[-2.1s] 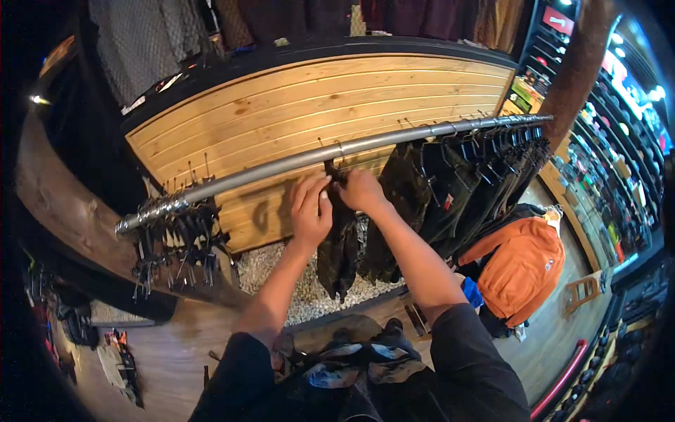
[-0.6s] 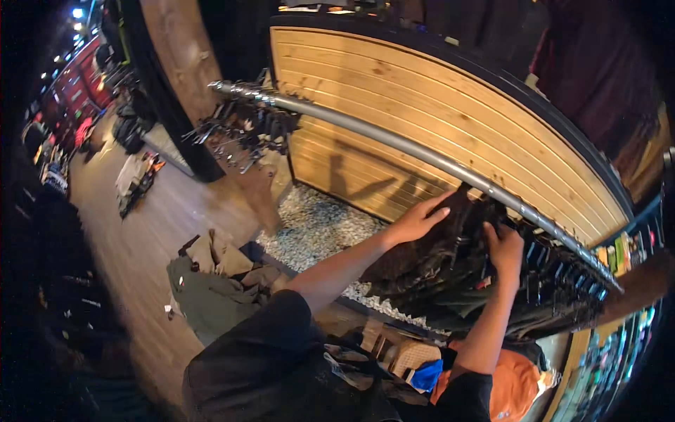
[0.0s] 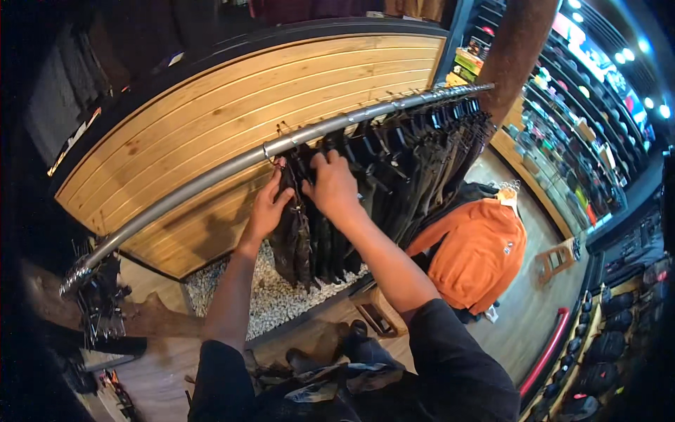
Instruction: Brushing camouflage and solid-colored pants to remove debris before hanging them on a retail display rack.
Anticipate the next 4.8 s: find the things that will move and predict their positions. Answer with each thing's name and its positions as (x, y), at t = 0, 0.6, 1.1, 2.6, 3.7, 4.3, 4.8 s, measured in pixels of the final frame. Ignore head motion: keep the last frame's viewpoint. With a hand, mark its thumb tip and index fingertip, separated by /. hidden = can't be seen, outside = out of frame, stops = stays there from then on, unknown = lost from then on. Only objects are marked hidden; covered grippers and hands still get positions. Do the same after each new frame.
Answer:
camouflage pants on a hanger: (292, 227) (349, 207) (362, 183) stops
bunch of dark pants on hangers: (395, 190) (437, 161) (427, 170) (415, 187) stops
black and metal clip hanger: hidden hidden hidden (129, 242) (191, 242) (245, 377) (252, 404)
left hand: (293, 190)/(283, 163) (387, 148)/(374, 124) (315, 210)/(317, 198) (160, 338)/(157, 329) (199, 374)/(198, 369) outside outside
right hand: (309, 183)/(317, 165) (394, 140)/(401, 139) (402, 152)/(402, 143) (130, 252)/(132, 245) (191, 248)/(184, 236) (242, 383)/(248, 382) (253, 408)/(256, 404)

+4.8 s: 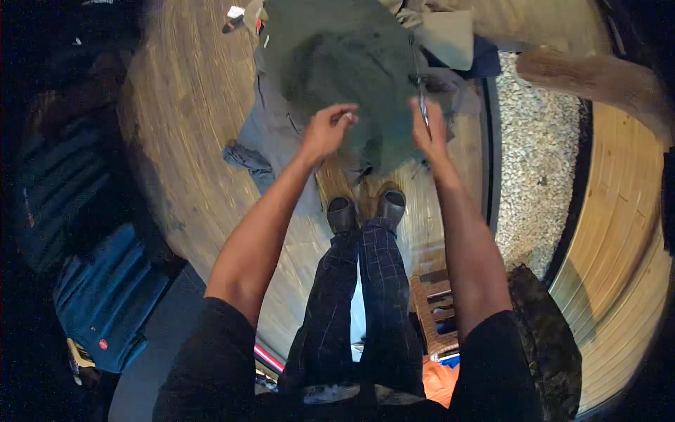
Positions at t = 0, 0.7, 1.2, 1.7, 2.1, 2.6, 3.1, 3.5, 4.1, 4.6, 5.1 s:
black and metal clip hanger: (422, 100) (365, 109) (408, 156) hidden hidden hidden hidden hidden hidden hidden hidden
olive green pants: (343, 79) (343, 79) (356, 117) (650, 164) hidden hidden hidden hidden hidden hidden hidden
left hand: (350, 115)/(356, 108) (313, 88)/(316, 91) (319, 138)/(303, 105) (501, 366)/(572, 293) unknown
right hand: (415, 102)/(417, 105) (357, 101)/(360, 92) (385, 140)/(385, 139) unknown

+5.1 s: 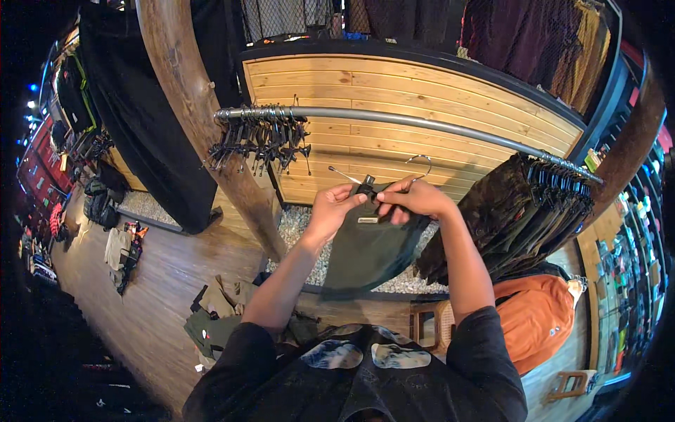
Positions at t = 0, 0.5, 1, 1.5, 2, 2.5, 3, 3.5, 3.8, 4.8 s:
black and metal clip hanger: (395, 193) (390, 193) (394, 191) (397, 193) (400, 194) (392, 196) (379, 191) (378, 197) (374, 200) (369, 191)
olive green pants: (371, 248) (353, 249) (347, 246) (356, 247) (357, 247) (358, 246) (358, 235) (358, 240) (355, 243) (360, 241)
left hand: (364, 200)/(364, 190) (357, 199)/(358, 189) (345, 201)/(349, 191) (359, 203)/(358, 193) (361, 203)/(362, 194) (356, 200)/(356, 195) (333, 186)/(333, 181) (334, 191)/(334, 188) (331, 193)/(332, 191) (324, 190)/(327, 187)
right hand: (382, 199)/(382, 203) (367, 189)/(374, 177) (376, 187)/(376, 172) (381, 187)/(378, 174) (380, 191)/(377, 178) (369, 198)/(368, 182) (475, 215)/(442, 218) (413, 222)/(416, 198) (409, 222)/(409, 199) (402, 207)/(400, 208)

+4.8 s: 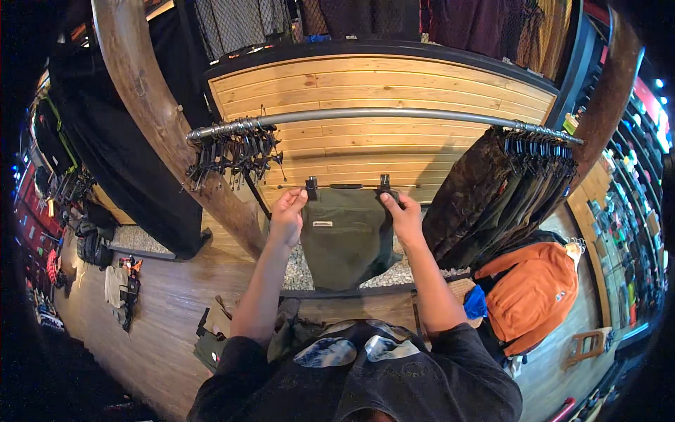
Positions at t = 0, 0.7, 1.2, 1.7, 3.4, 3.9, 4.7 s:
black and metal clip hanger: (347, 187) (345, 216) (346, 216) (335, 208) (404, 184) (433, 151) (426, 158)
olive green pants: (346, 237) (369, 264) (359, 269) (356, 259) (382, 250) (419, 208) (424, 185)
left hand: (302, 192)/(305, 189) (364, 224)/(365, 197) (373, 221)/(372, 200) (355, 211)/(356, 196) (394, 181)/(398, 170) (393, 173)/(385, 154) (400, 164)/(404, 160)
right hand: (382, 197)/(381, 199) (372, 222)/(373, 215) (382, 226)/(384, 222) (371, 225)/(375, 224) (420, 216)/(427, 207) (452, 176)/(455, 175) (445, 181)/(447, 179)

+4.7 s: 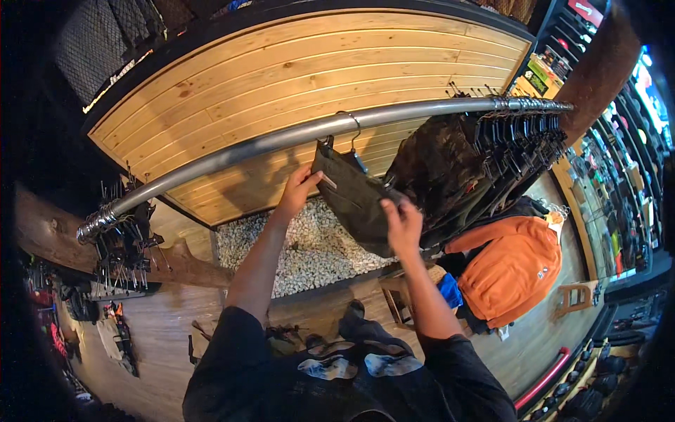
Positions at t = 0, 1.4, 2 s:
olive green pants: (356, 206) (352, 251) (348, 293)
left hand: (320, 176)/(326, 168) (330, 341)/(326, 330) (352, 366)/(345, 359)
right hand: (384, 203)/(388, 195) (383, 316)/(390, 298) (380, 351)/(377, 344)

